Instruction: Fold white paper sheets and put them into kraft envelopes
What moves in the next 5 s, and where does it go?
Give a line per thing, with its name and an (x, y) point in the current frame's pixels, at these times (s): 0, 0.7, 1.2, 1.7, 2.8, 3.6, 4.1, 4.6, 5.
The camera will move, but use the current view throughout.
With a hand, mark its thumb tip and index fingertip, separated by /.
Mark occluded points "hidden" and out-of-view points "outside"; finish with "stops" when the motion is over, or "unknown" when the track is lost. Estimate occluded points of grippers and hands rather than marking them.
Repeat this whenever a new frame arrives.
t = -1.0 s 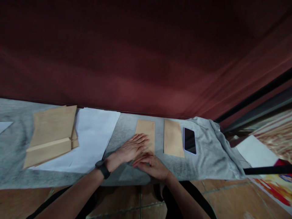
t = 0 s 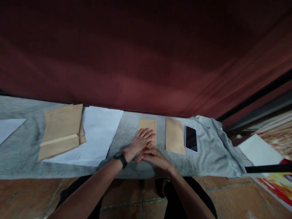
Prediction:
left hand: (151, 142)/(155, 136) (152, 165)/(155, 152) (152, 176)/(157, 158) unknown
right hand: (139, 157)/(137, 165) (150, 140)/(149, 133) (149, 140)/(152, 131) (147, 146)/(151, 135) (149, 148)/(154, 137) (141, 155)/(146, 142) (150, 144)/(154, 134) (150, 139)/(152, 131) (143, 145)/(146, 135)

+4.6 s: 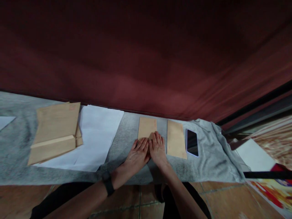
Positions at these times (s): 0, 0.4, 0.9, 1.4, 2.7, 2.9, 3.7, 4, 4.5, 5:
left hand: (148, 153)/(149, 142) (144, 154)/(150, 142) (144, 153)/(148, 143) (140, 153)/(148, 151) (149, 152)/(151, 141) (146, 148)/(147, 137) (147, 138)/(149, 130) (146, 137)/(148, 129) (143, 136)/(143, 127) (142, 136)/(141, 126)
right hand: (151, 142)/(153, 134) (144, 148)/(147, 138) (148, 150)/(154, 139) (150, 151)/(155, 140) (151, 146)/(155, 136) (151, 145)/(156, 136) (150, 135)/(150, 129) (149, 134)/(150, 128) (149, 136)/(155, 129) (150, 137)/(156, 130)

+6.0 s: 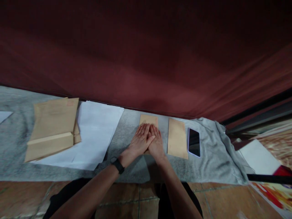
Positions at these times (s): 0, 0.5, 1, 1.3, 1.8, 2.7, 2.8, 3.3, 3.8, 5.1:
left hand: (153, 137)/(150, 126) (152, 137)/(149, 128) (149, 136)/(144, 126) (146, 135)/(142, 125) (141, 134)/(138, 125) (145, 144)/(148, 134) (144, 143)/(147, 133) (142, 141)/(143, 130) (140, 140)/(139, 129) (142, 149)/(145, 137)
right hand: (149, 136)/(149, 127) (148, 137)/(149, 128) (152, 137)/(156, 128) (151, 137)/(155, 129) (152, 138)/(159, 131) (147, 141)/(149, 132) (148, 141)/(151, 132) (150, 141)/(156, 132) (150, 143)/(157, 133) (146, 149)/(150, 137)

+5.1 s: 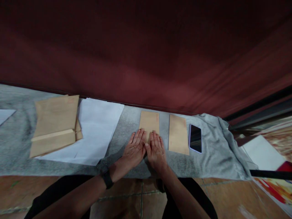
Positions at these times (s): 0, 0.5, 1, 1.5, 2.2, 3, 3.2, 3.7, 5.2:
left hand: (143, 145)/(146, 133) (141, 144)/(141, 132) (139, 143)/(138, 131) (142, 150)/(145, 137) (144, 163)/(147, 148) (149, 170)/(150, 151) (149, 171)/(149, 152) (150, 167)/(145, 151) (142, 151)/(144, 138)
right hand: (147, 145)/(151, 134) (150, 146)/(154, 134) (152, 147)/(156, 136) (152, 152)/(155, 138) (146, 164)/(152, 148) (150, 163)/(157, 148) (151, 162)/(158, 148) (154, 159)/(160, 149) (147, 156)/(153, 142)

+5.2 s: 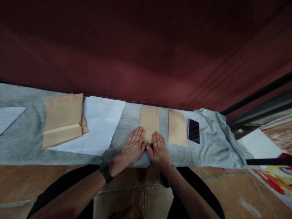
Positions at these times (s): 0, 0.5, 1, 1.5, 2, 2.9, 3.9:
small kraft envelope: (150, 123) (150, 123) (150, 123) (150, 123) (150, 123) (150, 119) (150, 115)
left hand: (143, 143)/(145, 131) (144, 142)/(143, 130) (142, 141)/(141, 129) (152, 151)/(155, 143) (151, 150)/(154, 141) (146, 135)/(148, 137) (147, 129)/(151, 125)
right hand: (148, 147)/(154, 135) (149, 147)/(156, 134) (151, 147)/(157, 135) (151, 134)/(150, 127) (149, 122)/(150, 116) (163, 122)/(160, 120) (146, 140)/(148, 125)

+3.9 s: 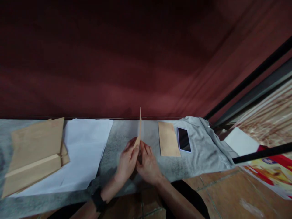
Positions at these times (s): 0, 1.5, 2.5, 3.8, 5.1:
small kraft envelope: (140, 131) (170, 139) stops
white paper sheet: (84, 152) (84, 152) (84, 152) (80, 153) (87, 159)
left hand: (138, 147)/(141, 142) (102, 158)/(95, 149) (124, 153)/(126, 145) (93, 169)/(97, 167) (112, 167)/(117, 162)
right hand: (139, 158)/(139, 141) (169, 150)/(167, 148) (167, 138)/(171, 134) (145, 150)/(140, 143) (121, 151)/(118, 152)

